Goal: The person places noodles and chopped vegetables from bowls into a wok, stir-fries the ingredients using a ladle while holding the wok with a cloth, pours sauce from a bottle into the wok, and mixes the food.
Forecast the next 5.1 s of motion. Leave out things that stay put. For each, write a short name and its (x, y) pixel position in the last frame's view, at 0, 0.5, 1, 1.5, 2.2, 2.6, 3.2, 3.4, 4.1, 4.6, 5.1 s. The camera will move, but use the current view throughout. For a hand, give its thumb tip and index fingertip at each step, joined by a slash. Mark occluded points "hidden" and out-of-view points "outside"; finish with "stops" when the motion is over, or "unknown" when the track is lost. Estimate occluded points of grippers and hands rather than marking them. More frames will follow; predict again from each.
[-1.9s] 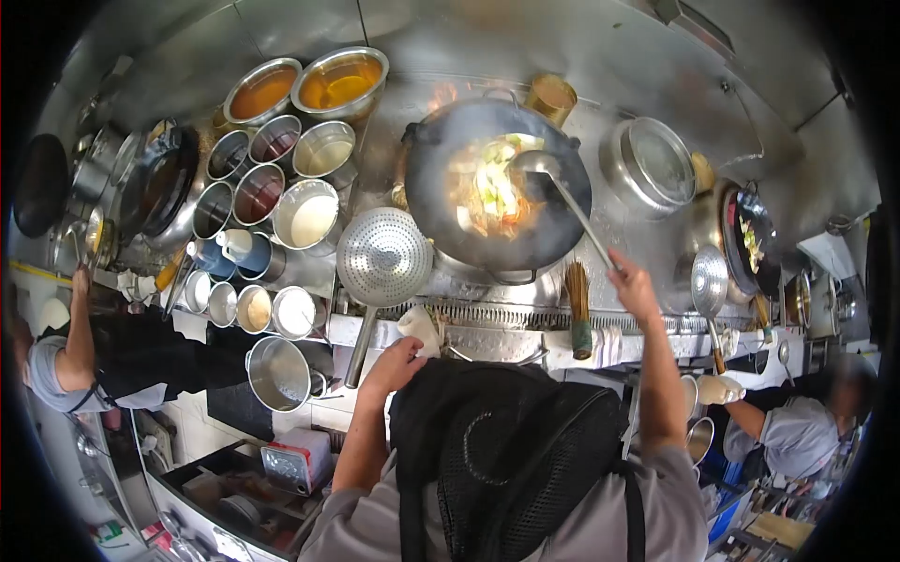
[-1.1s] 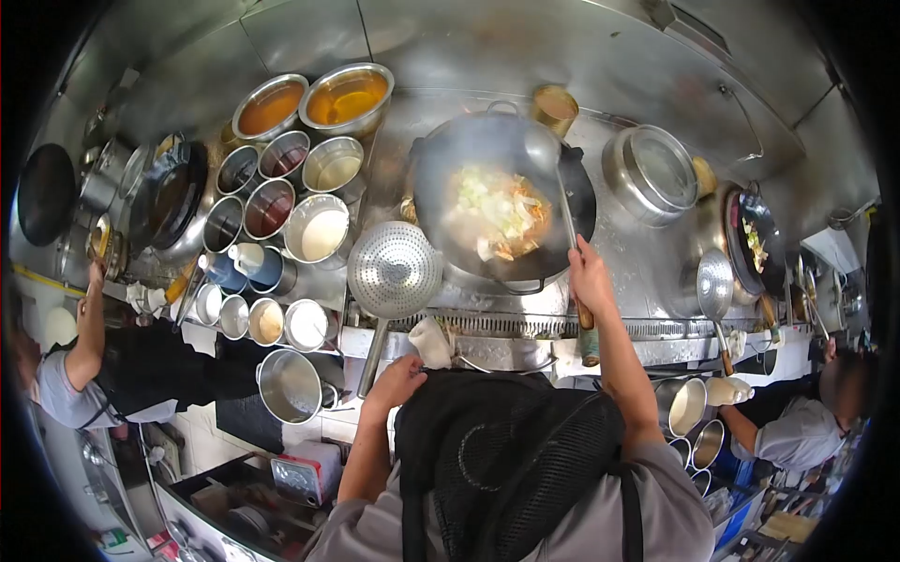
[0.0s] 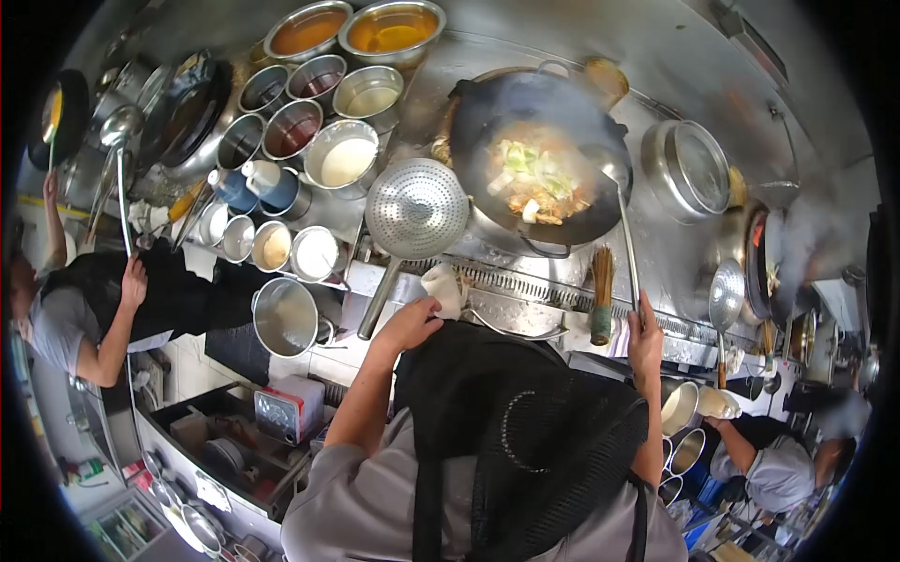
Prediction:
long metal ladle: (624, 225) (575, 249) (627, 258) (622, 200) (595, 166) (552, 206) (625, 252) (622, 213) (625, 188) (631, 186) (616, 176)
white cloth: (443, 289) (443, 289) (443, 289) (447, 289) (452, 283) (462, 289) (478, 290) (476, 292) (465, 285) (474, 278) (509, 265)
left hand: (440, 320)/(436, 306) (432, 322)/(428, 303) (427, 311)/(412, 282) (451, 295)/(428, 278) (444, 272)/(468, 264) (460, 281)/(480, 275) (485, 289)/(483, 269) (481, 288)/(476, 265) (464, 268)/(473, 263) (459, 255)/(483, 262) (491, 238)/(514, 247)
right hand: (633, 311)/(643, 291) (639, 342)/(638, 319) (676, 338)/(680, 308) (616, 279)/(628, 258) (597, 223)/(603, 209) (613, 282)/(608, 257) (680, 335)/(681, 305) (646, 300)/(654, 278) (614, 261)/(627, 243) (615, 258)/(630, 238) (612, 241)/(622, 225)

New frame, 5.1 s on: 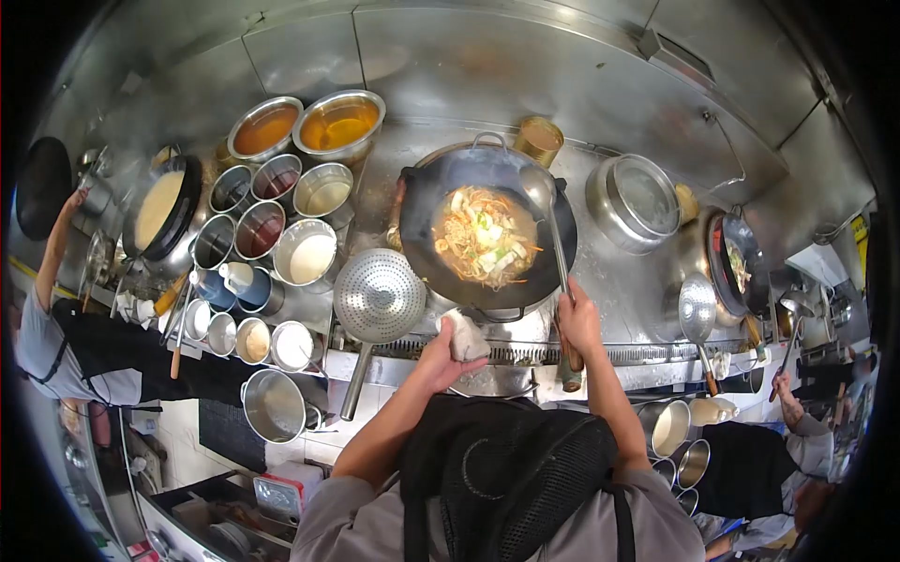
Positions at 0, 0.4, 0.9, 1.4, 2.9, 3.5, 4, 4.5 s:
long metal ladle: (554, 232) (507, 270) (617, 288) (531, 277) (517, 303) (542, 269) (540, 285) (526, 267)
black wok: (487, 228) (489, 229) (493, 232) (494, 232) (489, 273) (489, 253) (492, 233) (492, 247)
white cloth: (465, 336) (485, 316) (483, 316) (484, 315) (479, 362) (482, 333) (486, 315) (492, 326)
left hand: (445, 314)/(470, 318) (488, 299)/(492, 298) (490, 301)/(489, 299) (490, 301)/(490, 299) (484, 349)/(484, 341) (489, 323)/(488, 316) (492, 301)/(492, 299) (496, 317)/(494, 312)
right hand: (560, 294)/(568, 276) (578, 321)/(565, 303) (673, 336)/(664, 309) (582, 335)/(575, 304) (595, 352)/(582, 327) (599, 350)/(598, 320) (592, 343)/(588, 315) (584, 332)/(574, 305)

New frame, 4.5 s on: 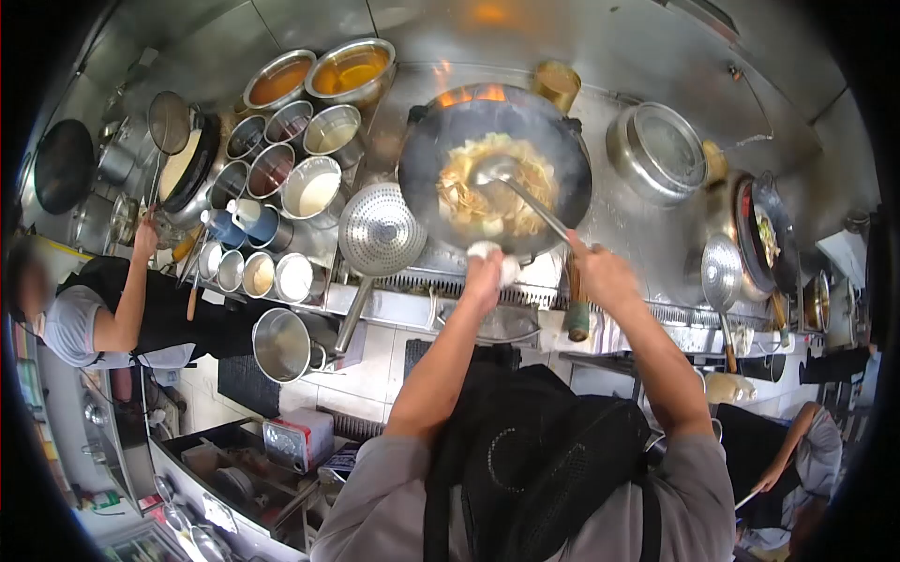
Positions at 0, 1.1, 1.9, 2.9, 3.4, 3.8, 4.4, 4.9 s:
long metal ladle: (526, 197) (534, 213) (564, 179) (529, 207) (602, 212) (566, 180) (550, 164) (509, 201)
white cloth: (492, 261) (486, 280) (486, 254) (486, 248) stops
left hand: (497, 251)/(496, 247) (489, 277)/(490, 270) (491, 242)/(490, 235) (490, 234)/(491, 229) stops
right hand: (588, 271)/(578, 240) (606, 275)/(592, 244) (612, 286)/(614, 255) (614, 253)/(593, 231) (699, 278)/(684, 242) (598, 259)/(603, 239) (563, 233)/(571, 209) (580, 253)/(569, 224)

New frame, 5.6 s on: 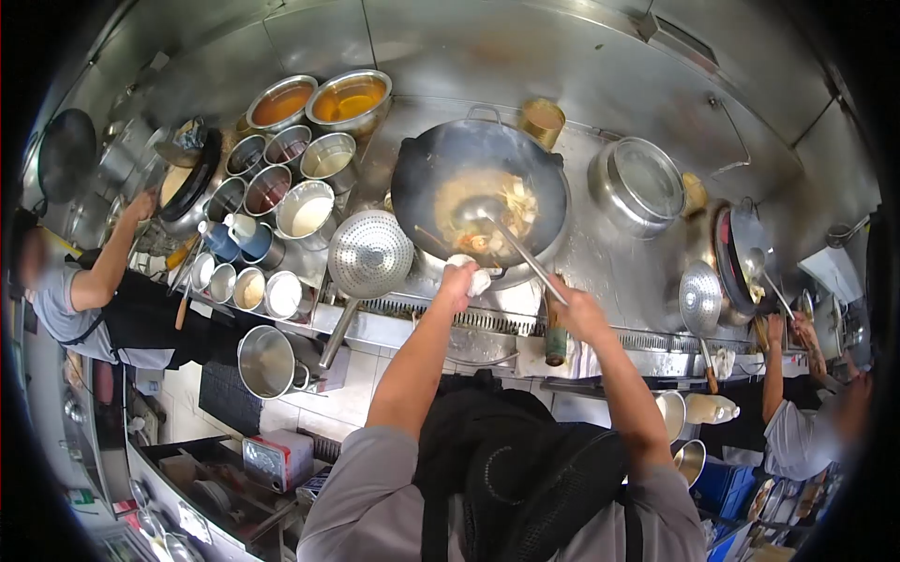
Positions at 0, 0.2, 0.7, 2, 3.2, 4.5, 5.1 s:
long metal ladle: (512, 240) (533, 262) (516, 244) (536, 256) (526, 285) (510, 226) (545, 263)
black wok: (478, 195) (470, 212) (476, 218) (470, 242) (474, 235) (481, 195) (472, 235)
white cloth: (470, 273) (466, 301) (469, 311) (458, 349) (460, 344) (466, 275) (457, 335)
left hand: (477, 263)/(478, 261) (470, 282)/(471, 276) (470, 305)/(473, 300) (463, 322)/(463, 316) (468, 327)/(466, 316) (470, 264)/(471, 259) (464, 310)/(461, 301)
right hand: (560, 303)/(553, 274) (600, 314)/(584, 282) (586, 306)/(573, 277) (601, 305)/(585, 278) (611, 334)/(599, 310) (550, 294)/(550, 266) (603, 318)/(596, 288)

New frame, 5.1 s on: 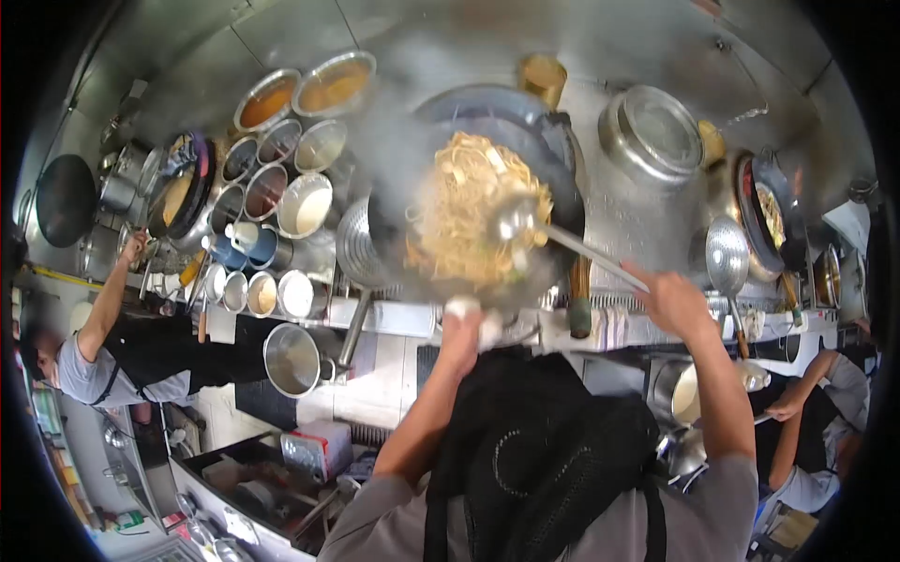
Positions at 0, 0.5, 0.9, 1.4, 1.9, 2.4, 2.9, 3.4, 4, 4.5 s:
long metal ladle: (560, 236) (519, 221) (522, 227) (518, 218) (571, 215) (503, 168) (566, 201) (549, 188) (526, 175) (474, 186)
black wok: (478, 211) (485, 191) (488, 193) (483, 177) (486, 163) (487, 164) (482, 165) (472, 162) stops
white cloth: (474, 319) (478, 278) (483, 277) (485, 272) (484, 252) (482, 252) (484, 254) stops
left hand: (478, 292)/(475, 283) (481, 271)/(482, 268) (484, 275)/(486, 270) (489, 256)/(490, 252) (487, 237)/(483, 231) (485, 236)/(484, 233) (488, 236)/(489, 238) (488, 236)/(492, 238) stops
right hand: (626, 293)/(617, 259) (589, 278)/(577, 247) (588, 278)/(578, 250) (581, 282)/(577, 254) (605, 293)/(610, 267) (539, 215)/(535, 194) (654, 257)/(643, 230) (570, 265)/(580, 248) (529, 229)/(535, 214) (532, 240)/(530, 216)

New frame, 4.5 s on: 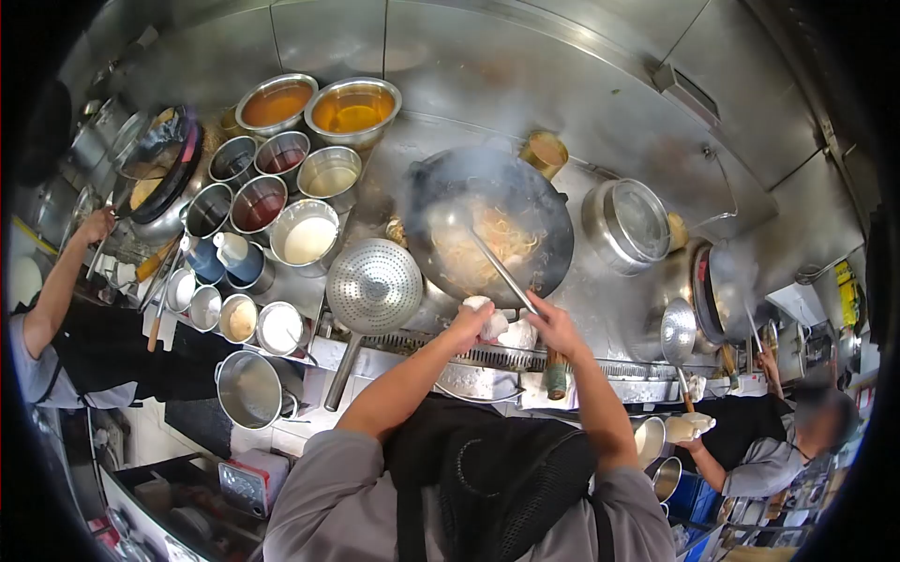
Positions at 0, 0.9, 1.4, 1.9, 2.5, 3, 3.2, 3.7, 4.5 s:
long metal ladle: (487, 253) (554, 317) (557, 321) (556, 317) (548, 279) (507, 272) (541, 313) (529, 285) (524, 289)
black wok: (488, 229) (510, 271) (514, 286) (512, 286) (499, 236) (495, 235) (487, 276) (499, 269) (499, 260)
white cloth: (487, 318) (499, 347) (494, 363) (496, 362) (479, 317) (479, 316) (463, 366) (470, 347) (471, 335)
left hand: (492, 301)/(494, 302) (505, 334)/(507, 336) (498, 353)/(500, 353) (504, 354)/(505, 353) (487, 305)/(486, 301) (486, 308)/(485, 303) (475, 345)/(474, 335) stops
right hand: (533, 311)/(532, 289) (607, 367)/(600, 348) (620, 363)/(610, 347) (616, 357)/(607, 337) (581, 395)/(585, 366) (543, 342)/(543, 314) (594, 364)/(589, 335) (577, 347)/(571, 320) (574, 341)/(567, 318)

